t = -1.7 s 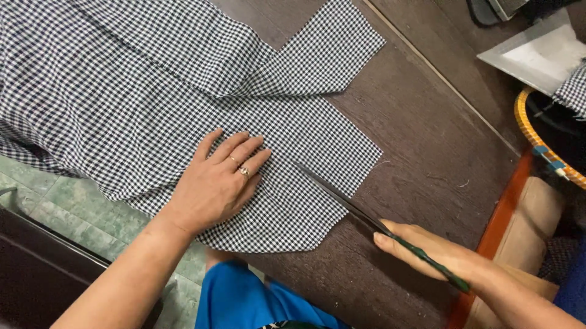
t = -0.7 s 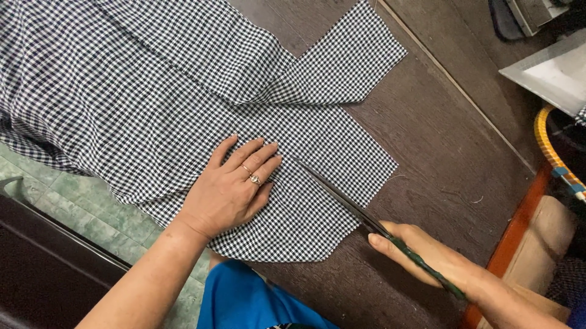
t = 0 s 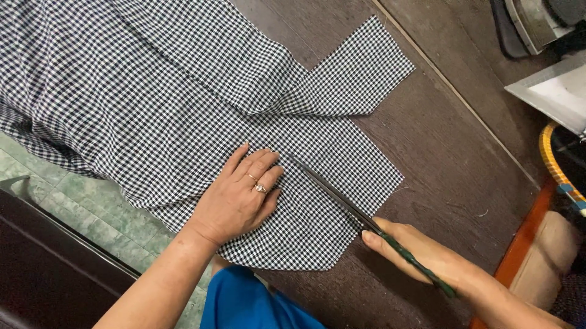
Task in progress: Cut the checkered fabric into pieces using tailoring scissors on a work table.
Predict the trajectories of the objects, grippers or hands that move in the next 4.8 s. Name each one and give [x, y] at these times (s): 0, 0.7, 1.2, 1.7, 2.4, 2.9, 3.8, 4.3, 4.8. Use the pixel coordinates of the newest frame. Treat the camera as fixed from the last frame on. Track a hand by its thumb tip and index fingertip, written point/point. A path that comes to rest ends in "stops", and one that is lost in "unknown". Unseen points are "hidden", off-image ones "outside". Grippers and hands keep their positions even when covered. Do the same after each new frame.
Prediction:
green-handled tailoring scissors: [370, 224] [373, 229] [378, 236] [370, 241] [368, 226] [361, 219] [363, 221] [345, 206] [346, 209]
large checkered fabric: [169, 137] [144, 124] [144, 124] [144, 124] [151, 61] [153, 65] [154, 71] [148, 66] [142, 66]
narrow checkered fabric strip: [212, 55] [199, 41] [179, 17] outside outside stops
left hand: [282, 192]/[282, 169] [328, 97]/[296, 75] [309, 111]/[283, 93] [470, 15]/outside [227, 160]/[245, 123] [228, 162]/[244, 125] [229, 162]/[244, 125] [229, 161]/[241, 121] [228, 160]/[241, 120]
right hand: [364, 237]/[382, 249] [359, 237]/[386, 248] [356, 238]/[386, 249] [356, 246]/[382, 260] [365, 238]/[351, 249] [355, 231]/[360, 248] [357, 234]/[367, 248] [338, 218]/[349, 234] [337, 219]/[364, 230]

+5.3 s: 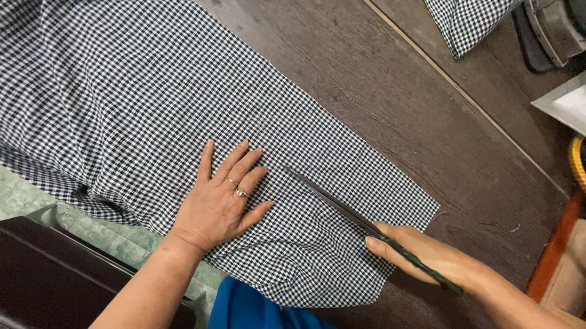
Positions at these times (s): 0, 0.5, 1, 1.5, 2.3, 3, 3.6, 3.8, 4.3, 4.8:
green-handled tailoring scissors: [374, 229] [372, 229] [351, 215] [352, 215] [327, 197] [323, 197] [304, 180] [305, 181] [314, 187] [429, 135]
large checkered fabric: [188, 133] [185, 133] [165, 129] [155, 122] [126, 115] [117, 103] [100, 88] [99, 87] [98, 85] [120, 92]
left hand: [274, 205]/[265, 165] [274, 205]/[264, 165] [269, 201]/[253, 174] [269, 200]/[252, 173] [265, 199]/[251, 172] [195, 152]/[193, 115] stops
right hand: [366, 243]/[385, 256] [363, 240]/[393, 248] [342, 227]/[369, 239] [339, 226]/[367, 237] [315, 207]/[338, 222] [315, 209]/[337, 225] [297, 194]/[320, 212] [298, 194]/[324, 210] [310, 206]/[340, 215] [413, 163]/[444, 150]

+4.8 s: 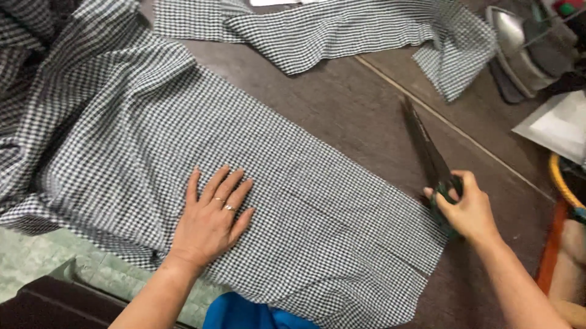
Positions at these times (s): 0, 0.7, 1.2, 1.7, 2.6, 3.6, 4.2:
green-handled tailoring scissors: [436, 169] [446, 141] stops
large checkered fabric: [215, 183] [227, 179] [218, 180] [228, 182] [284, 198] [290, 195] [276, 204]
left hand: [254, 212]/[251, 181] [253, 211]/[251, 179] [179, 78]/[184, 50] [190, 65]/[183, 56] [149, 60]/[112, 46] [151, 130]/[155, 122] [116, 137]/[80, 158]
right hand: [426, 193]/[449, 179] [443, 167]/[456, 144] [459, 226]/[471, 231] [429, 256]/[432, 267] [528, 281]/[544, 293] [373, 261]/[390, 246] [406, 246]/[413, 233]

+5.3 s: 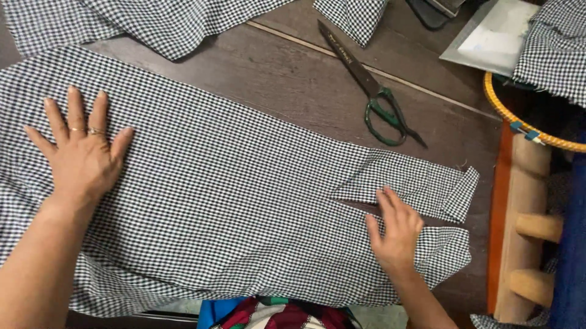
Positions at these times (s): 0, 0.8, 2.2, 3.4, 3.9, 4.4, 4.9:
green-handled tailoring scissors: [371, 87] [375, 90] [461, 225] [397, 221] [396, 220] [393, 218] [381, 216]
large checkered fabric: [206, 187] [222, 192] [245, 206] [235, 212] [233, 212] [231, 210] [228, 211]
left hand: [133, 128]/[103, 92] [341, 216]/[336, 182] [258, 209]/[244, 181] [259, 220]/[274, 196] stops
right hand: [369, 216]/[380, 192] [389, 123]/[391, 84] [480, 242]/[462, 222] [404, 232]/[398, 236] [397, 231]/[396, 237] [395, 230]/[395, 236] [381, 226]/[380, 236]

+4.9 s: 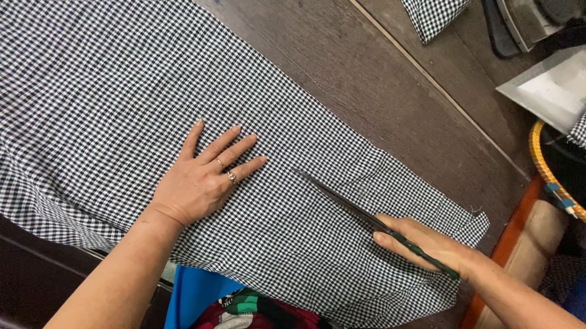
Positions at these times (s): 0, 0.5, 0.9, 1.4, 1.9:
green-handled tailoring scissors: [376, 224] [368, 218] [363, 214] [351, 208] [352, 207]
large checkered fabric: [211, 155] [204, 157] [200, 156] [192, 155] [190, 155]
left hand: [240, 181]/[268, 157] [243, 173]/[254, 143] [243, 174]/[253, 142] [243, 171]/[248, 138] [243, 172]/[248, 138]
right hand: [372, 236]/[365, 247] [364, 230]/[346, 236] [354, 226]/[359, 239] [344, 221]/[353, 234] [344, 220]/[361, 230]

